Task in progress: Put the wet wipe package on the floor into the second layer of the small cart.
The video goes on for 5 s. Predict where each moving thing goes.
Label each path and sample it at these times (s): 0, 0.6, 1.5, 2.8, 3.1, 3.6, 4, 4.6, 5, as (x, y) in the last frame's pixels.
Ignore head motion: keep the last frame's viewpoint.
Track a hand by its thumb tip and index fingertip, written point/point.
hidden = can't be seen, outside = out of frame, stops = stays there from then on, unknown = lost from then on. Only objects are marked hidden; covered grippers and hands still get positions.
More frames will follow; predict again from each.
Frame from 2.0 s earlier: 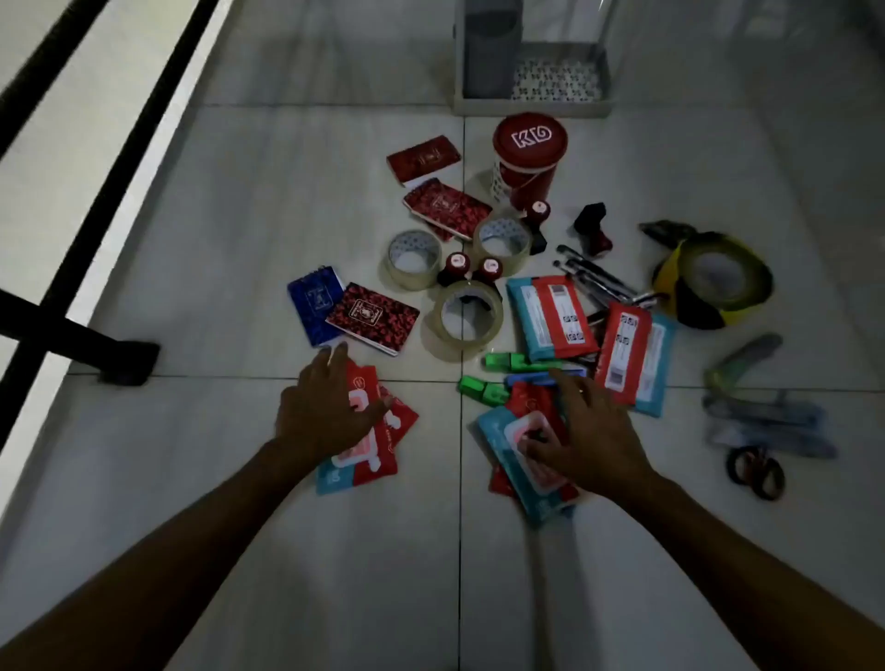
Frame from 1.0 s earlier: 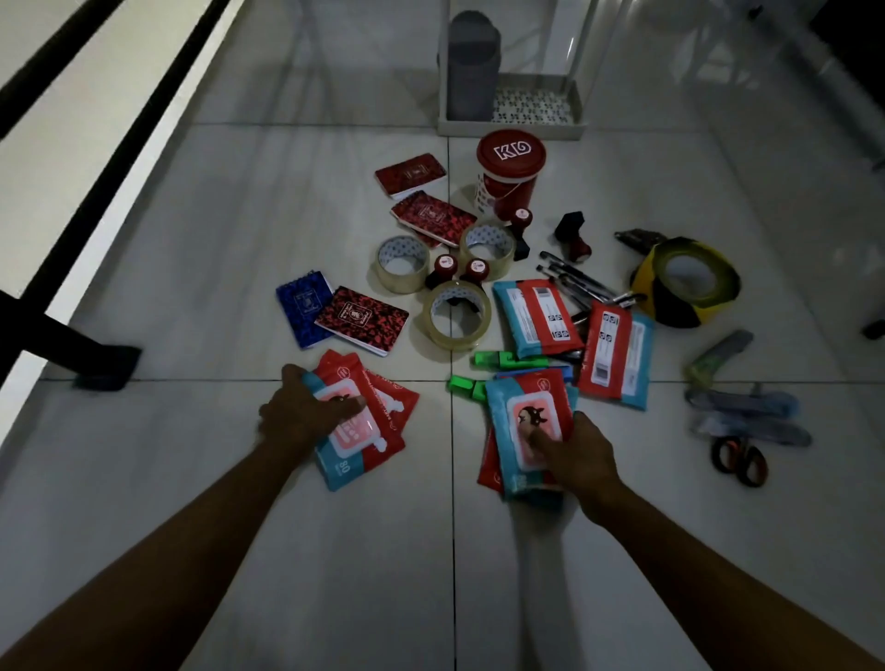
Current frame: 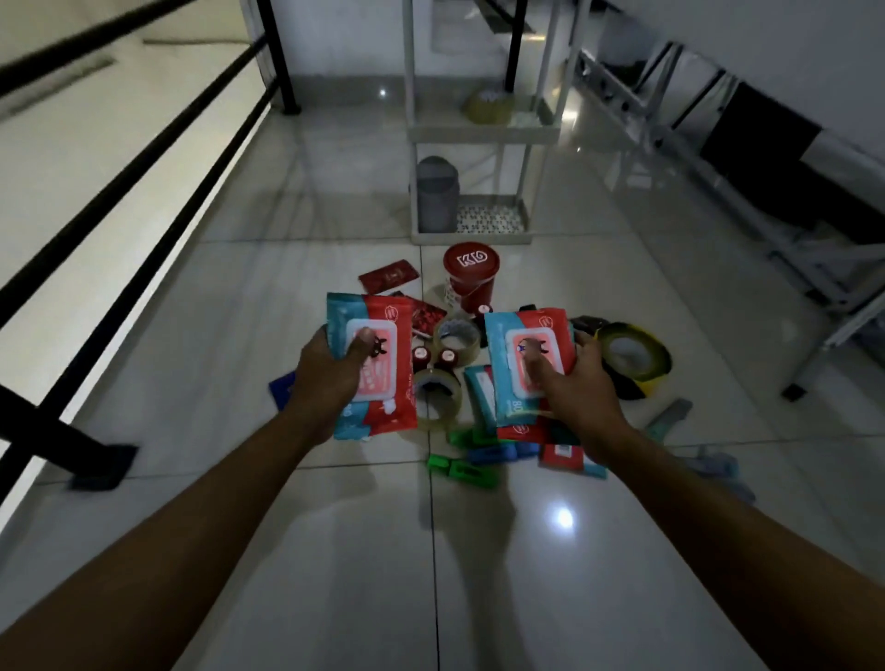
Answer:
red and teal wet wipe packs: (372, 365) (413, 215) outside outside outside outside outside outside outside
red and teal wet wipe packs: (531, 369) (559, 226) outside outside outside outside hidden hidden hidden
left hand: (370, 330)/(362, 328) (405, 191)/(400, 198) outside outside outside outside outside outside outside
right hand: (533, 350)/(562, 335) (572, 208)/(580, 200) outside outside outside outside outside outside outside

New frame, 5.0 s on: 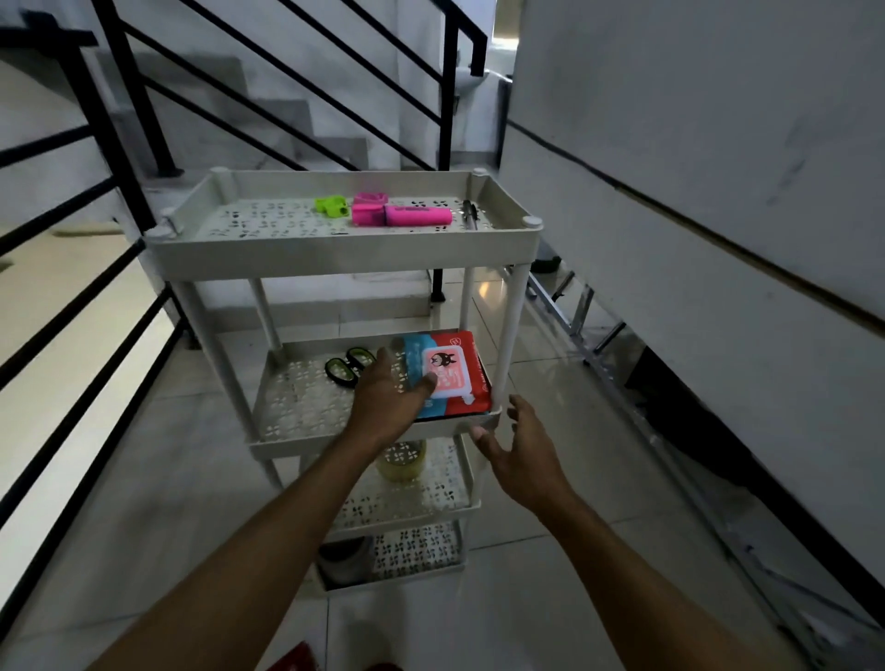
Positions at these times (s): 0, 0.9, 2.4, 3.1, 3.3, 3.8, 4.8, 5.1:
red and teal wet wipe pack: hidden outside outside outside outside outside (363, 413) (420, 357)
red and teal wet wipe pack: hidden hidden outside outside outside outside (482, 467) (505, 448)
left hand: (434, 373)/(408, 354) outside outside outside outside outside (356, 395)/(343, 367) (408, 349)/(399, 339)
right hand: (470, 430)/(512, 394) outside outside outside outside outside (488, 462)/(511, 413) (517, 436)/(541, 389)

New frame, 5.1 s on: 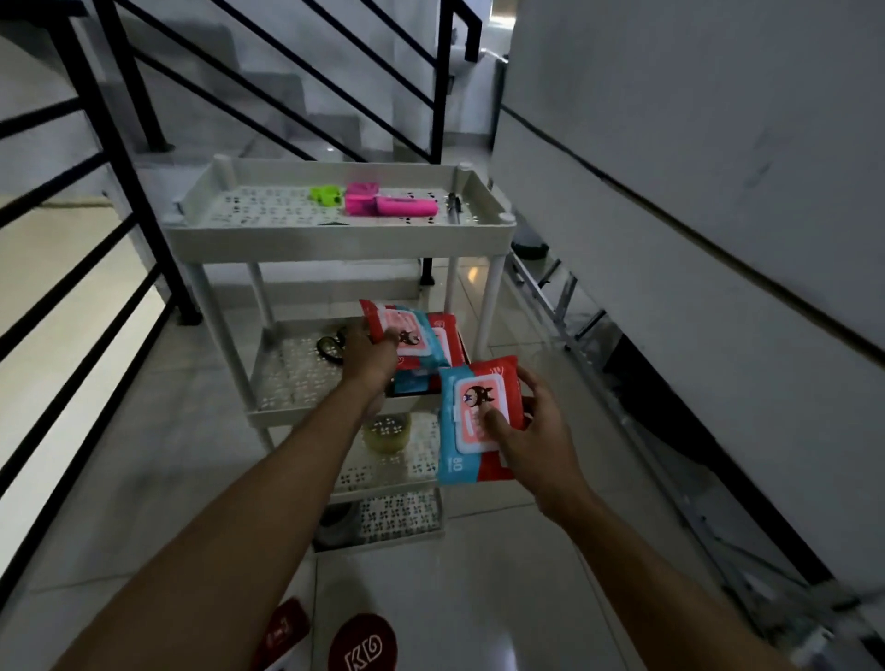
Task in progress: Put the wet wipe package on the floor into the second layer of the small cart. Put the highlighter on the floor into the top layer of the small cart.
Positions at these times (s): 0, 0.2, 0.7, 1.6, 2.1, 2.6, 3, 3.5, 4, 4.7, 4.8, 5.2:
red and teal wet wipe pack: (480, 419) (473, 418) (431, 388) (415, 339) (425, 335) (432, 341) stops
left hand: (395, 330)/(387, 320) (410, 335)/(402, 326) (374, 348)/(373, 334) (333, 384)/(328, 354) (332, 388)/(330, 361) (347, 431)/(335, 383) (324, 562)/(298, 497) outside outside outside outside outside
right hand: (489, 407)/(512, 367) (480, 407)/(503, 369) (433, 380)/(455, 331) (390, 389)/(397, 334) (391, 374)/(416, 322) (372, 421)/(397, 359) (398, 553)/(423, 492) outside outside outside outside outside

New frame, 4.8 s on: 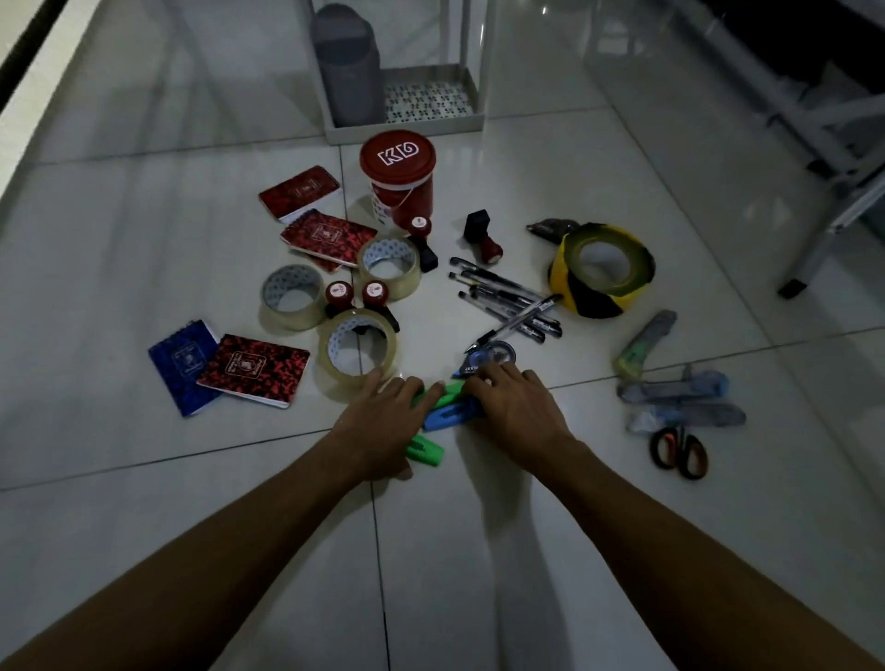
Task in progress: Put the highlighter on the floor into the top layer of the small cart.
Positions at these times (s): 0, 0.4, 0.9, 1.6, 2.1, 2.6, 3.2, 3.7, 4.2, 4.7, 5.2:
pair of green highlighters: (430, 423) (440, 417) (446, 343) outside outside hidden hidden hidden hidden hidden outside
blue highlighter: (452, 412) (489, 403) (523, 347) outside outside hidden hidden outside outside stops
left hand: (416, 469)/(442, 375) (429, 444)/(438, 398) (431, 378)/(442, 333) outside outside unknown
right hand: (471, 408)/(462, 383) (511, 411)/(499, 385) (540, 370)/(536, 346) outside outside unknown

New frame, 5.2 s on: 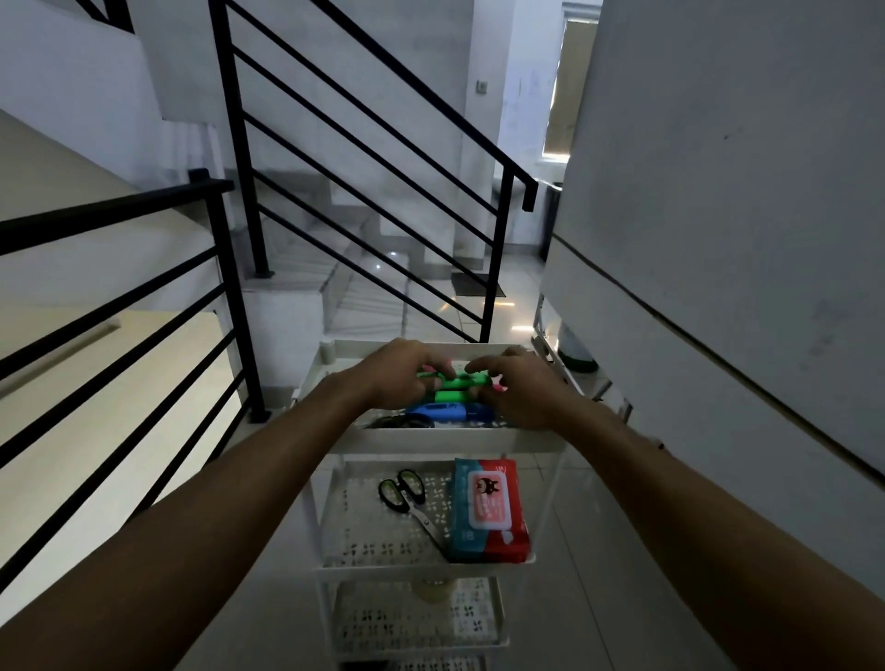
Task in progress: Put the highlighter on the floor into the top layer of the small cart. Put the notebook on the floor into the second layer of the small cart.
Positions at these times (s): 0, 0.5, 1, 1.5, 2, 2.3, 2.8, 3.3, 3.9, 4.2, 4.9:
pair of green highlighters: (456, 386) (449, 389) (439, 395) stops
left hand: (440, 383)/(456, 374) (436, 402)/(449, 367) (380, 403)/(385, 339) (289, 547)/(287, 407) outside outside outside outside outside outside outside
right hand: (475, 392)/(468, 365) (456, 398)/(455, 364) (459, 402)/(472, 345) (398, 532)/(445, 417) outside outside outside outside outside outside outside

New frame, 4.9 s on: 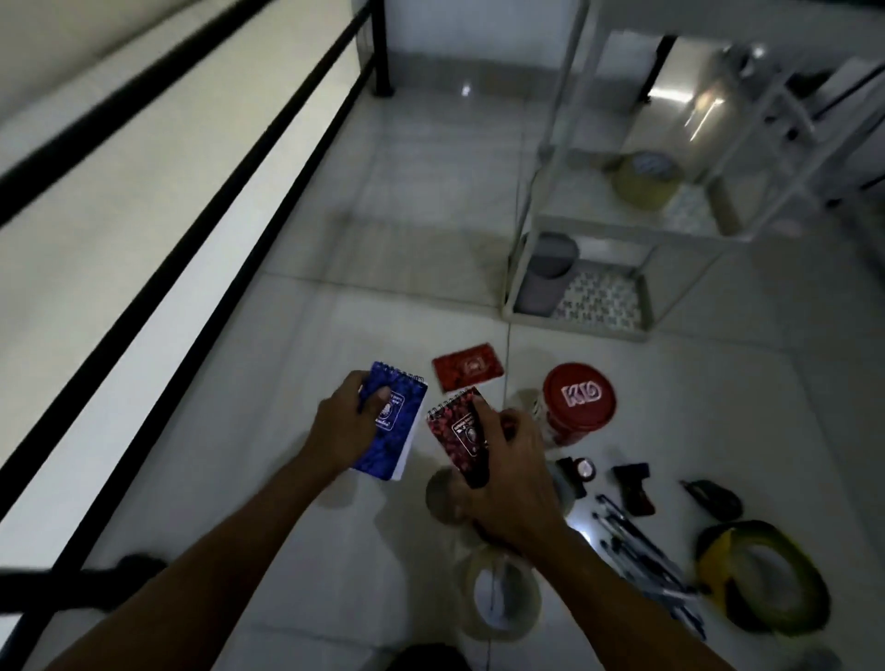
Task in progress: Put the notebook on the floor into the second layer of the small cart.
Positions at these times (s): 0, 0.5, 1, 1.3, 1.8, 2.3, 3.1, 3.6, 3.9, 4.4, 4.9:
blue spiral notebook: (389, 419) (679, 59) outside outside outside outside hidden hidden hidden hidden hidden
red patterned notebook: (462, 430) (747, 144) outside outside outside outside (632, 7) (639, 11) (639, 11) hidden hidden
left hand: (386, 384)/(380, 382) (723, 130)/(601, 36) outside outside outside outside outside (513, 194)/(501, 147) (468, 325)/(464, 288) (473, 375)/(467, 335) (472, 386)/(459, 343)
right hand: (445, 478)/(481, 397) (725, 200)/(774, 104) outside outside outside outside outside (621, 144)/(634, 103) (520, 329)/(532, 298) (480, 453)/(503, 401) (463, 440)/(496, 400)

